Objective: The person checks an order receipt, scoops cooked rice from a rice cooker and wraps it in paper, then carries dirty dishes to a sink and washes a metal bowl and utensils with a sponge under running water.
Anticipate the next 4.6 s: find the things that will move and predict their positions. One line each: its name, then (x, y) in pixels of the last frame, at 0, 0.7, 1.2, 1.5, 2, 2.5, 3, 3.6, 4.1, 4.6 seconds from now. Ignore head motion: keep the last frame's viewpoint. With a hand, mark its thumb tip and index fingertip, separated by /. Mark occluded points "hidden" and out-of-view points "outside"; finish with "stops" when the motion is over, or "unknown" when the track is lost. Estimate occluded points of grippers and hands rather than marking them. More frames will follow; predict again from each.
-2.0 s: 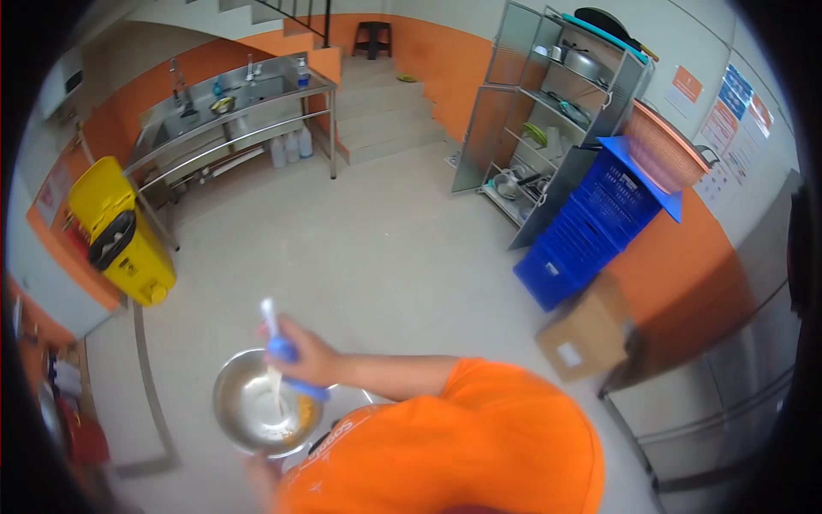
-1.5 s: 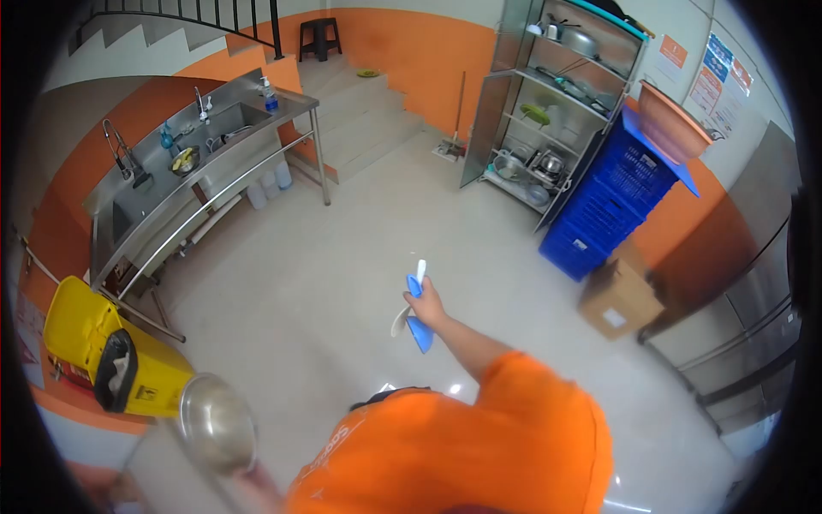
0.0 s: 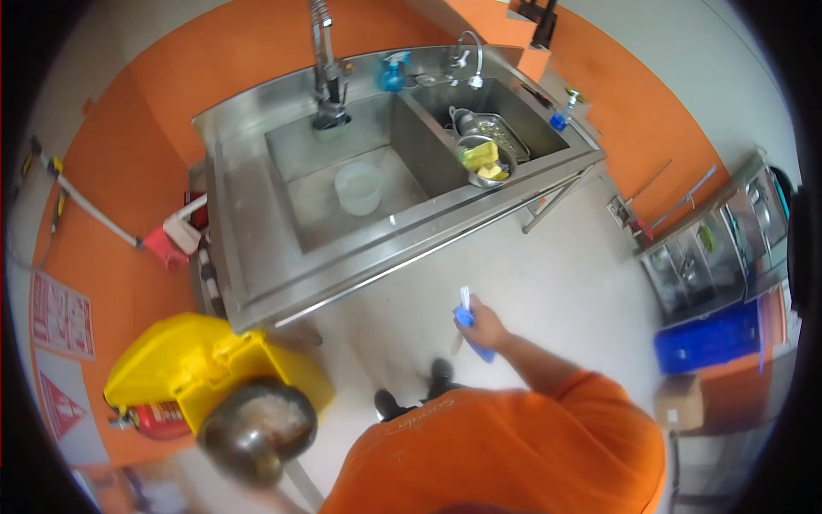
metal bowl with food residue: (250, 437) (536, 119) (521, 126) (505, 133) (522, 145) stops
shiny steel mixing bowl: hidden hidden hidden hidden (460, 129) (476, 111) (479, 103) (497, 130) (505, 130) (513, 134)
blue scoop and white rice paddle: (470, 326) (615, 214) (557, 124) (510, 139) (526, 164) stops
flexible faucet spout with white spray head: (475, 81) (475, 81) (475, 81) (475, 81) (475, 92) (486, 99) (498, 82) stops
left hand: (268, 467)/(244, 458) (499, 170)/(484, 158) (519, 132)/(505, 125) (502, 138)/(490, 133) (476, 132)/(462, 128) (477, 119)/(469, 106) (476, 109)/(469, 94) (506, 140)/(486, 138) (514, 141)/(493, 143) (515, 145)/(509, 146)
right hand: (459, 321)/(468, 306) (630, 187)/(636, 186) (564, 103)/(567, 102) (513, 118)/(515, 114) (479, 76)/(476, 74) (470, 59)/(467, 56) (500, 61)/(491, 62) (495, 69)/(492, 71) (519, 86)/(514, 81) (497, 165)/(478, 157)

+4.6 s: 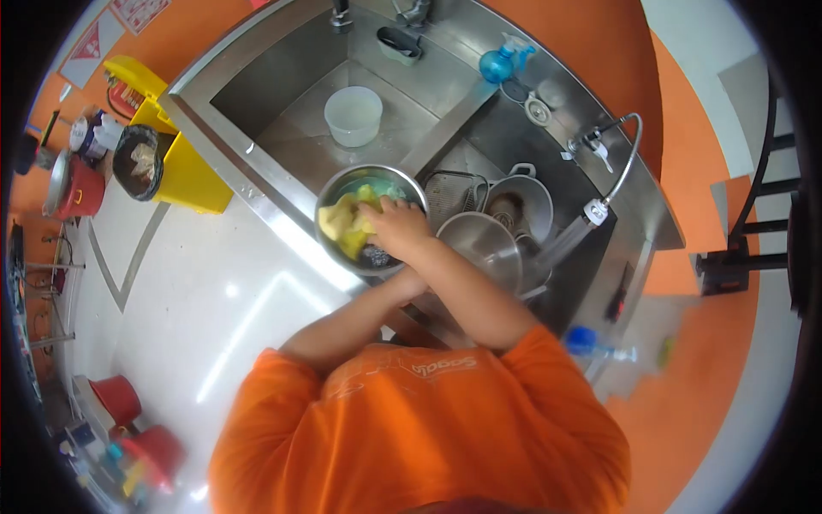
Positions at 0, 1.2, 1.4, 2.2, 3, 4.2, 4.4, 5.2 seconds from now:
shiny steel mixing bowl: (478, 254) (498, 263) (493, 249) (533, 257) (531, 223) (520, 226) (507, 205) (501, 251)
yellow-green sponge: (360, 216) (449, 200) (515, 250) (499, 216) (532, 273) (523, 185) (515, 221) (379, 218)
left hand: (448, 263)/(452, 256) (443, 252)/(440, 243) (468, 263)/(463, 225) (496, 262)/(498, 216) (480, 222)/(476, 202) (511, 208)/(521, 214) (486, 199)/(499, 204) (497, 238)/(499, 243)
right hand: (374, 237)/(366, 201) (484, 179)/(476, 172) (516, 240)/(524, 229) (511, 233)/(514, 223) (571, 243)/(557, 226) (542, 210)/(544, 195) (531, 232)/(540, 215) (583, 247)/(588, 243)

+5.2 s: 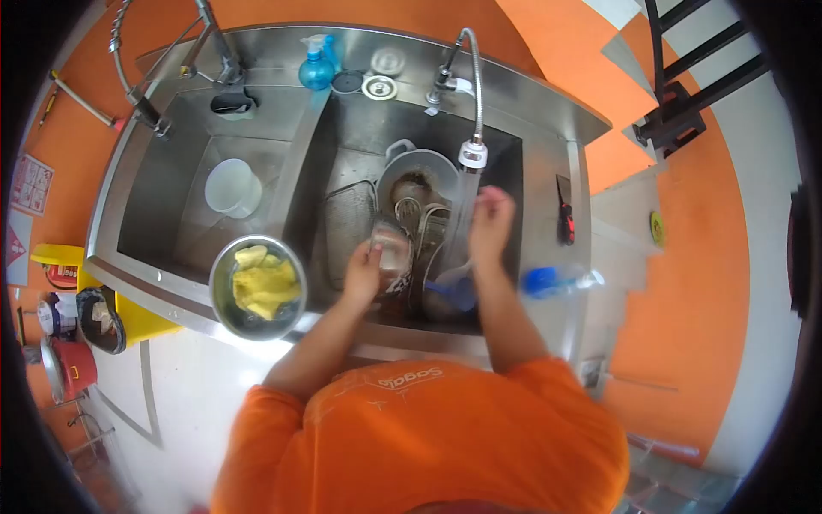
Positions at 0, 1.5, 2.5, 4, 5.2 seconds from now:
shiny steel mixing bowl: (390, 251) (436, 227) (429, 232) (442, 191) (420, 214)
left hand: (379, 242)/(386, 243) (407, 199)/(421, 208) (406, 260)/(395, 231) (402, 205)/(421, 216) (401, 236)/(382, 207)
right hand: (477, 198)/(483, 190) (459, 201)/(455, 205) (395, 213)/(398, 210) (432, 212)/(431, 206) (412, 214)/(416, 199)

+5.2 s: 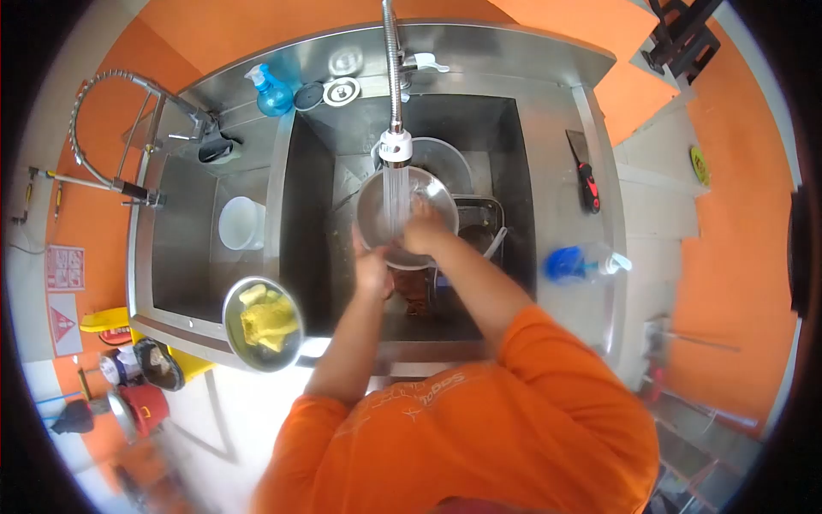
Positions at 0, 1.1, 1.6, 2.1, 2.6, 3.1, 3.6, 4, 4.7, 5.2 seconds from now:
metal bowl with food residue: (475, 247) (475, 247) (475, 247) (475, 247) (475, 247) (475, 247) (475, 247) (475, 247) (457, 270) (456, 270)
shiny steel mixing bowl: (406, 217) (417, 205) (371, 228) (301, 205) (334, 248) (336, 269) (359, 257) (348, 279) (354, 283) (358, 276)
flexible faucet spout with white spray head: (396, 146) (396, 146) (396, 146) (396, 146) (452, 143) (457, 140) (437, 145) (440, 137) stops
left hand: (387, 246)/(364, 218) (387, 212)/(406, 211) (357, 254)/(336, 234) (285, 257)/(251, 226) (312, 289)/(287, 264) (313, 309)/(287, 274) (328, 295)/(306, 254) (318, 315)/(296, 274) (322, 322)/(304, 278) (326, 313)/(307, 270)
right hand: (397, 218)/(401, 200) (433, 189)/(429, 191) (389, 220)/(384, 219) (436, 23)/(432, 26) (422, 127)/(421, 121) (429, 55)/(434, 34) (399, 109)/(411, 110) (451, 105)/(449, 103) (469, 222)/(475, 222) (474, 210)/(480, 206)

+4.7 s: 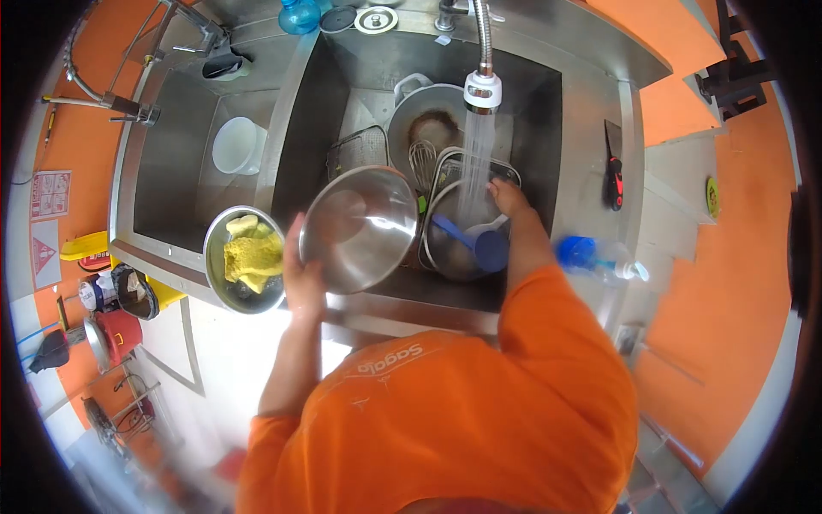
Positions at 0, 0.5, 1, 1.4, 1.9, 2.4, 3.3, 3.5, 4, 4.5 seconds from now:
shiny steel mixing bowl: (358, 229) (365, 222) (366, 231) (348, 235) (347, 235) (347, 221) (361, 207) (386, 256) (372, 331) (362, 236)
flexible faucet spout with white spray head: (483, 91) (483, 91) (462, 97) (458, 96) (492, 99) (483, 90) stops
left hand: (317, 268)/(302, 216) (322, 259)/(308, 207) (320, 265)/(306, 216) (310, 271)/(290, 225) (307, 272)/(288, 225) (309, 264)/(290, 213) (311, 252)/(332, 204) (343, 298)/(380, 281) (335, 372)/(314, 355) (311, 249)/(304, 211)
right hand: (485, 184)/(490, 185) (492, 173)/(498, 170) (448, 65)/(454, 75) (448, 70)/(451, 75) (476, 76)/(481, 76) (494, 108)/(489, 105) (419, 223)/(403, 136) (441, 242)/(407, 201) (442, 316)/(422, 288) (455, 251)/(442, 242)

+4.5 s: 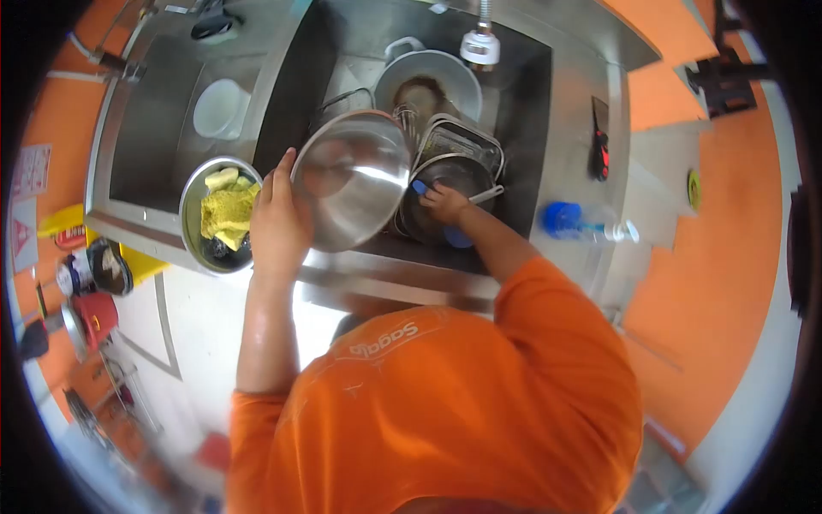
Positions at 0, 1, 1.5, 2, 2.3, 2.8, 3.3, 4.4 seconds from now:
shiny steel mixing bowl: (351, 179) (319, 196) (325, 226) (336, 200) (346, 210) (333, 233) (324, 279) (317, 279)
blue scoop and white rice paddle: (450, 215) (449, 181) (534, 46) outside outside (471, 124) (472, 134) (476, 125)
left hand: (296, 192)/(292, 150) (273, 220)/(288, 179) (255, 245)/(255, 200) (274, 234)/(284, 180) (287, 242)/(299, 190) (259, 264)/(269, 209) (254, 305)/(259, 255) (253, 306)/(254, 259)
right hand: (437, 216)/(424, 207) (484, 191)/(484, 180) (515, 75)/(541, 69) outside outside (464, 148)/(478, 141) (465, 169)/(470, 170) (474, 151)/(495, 125)

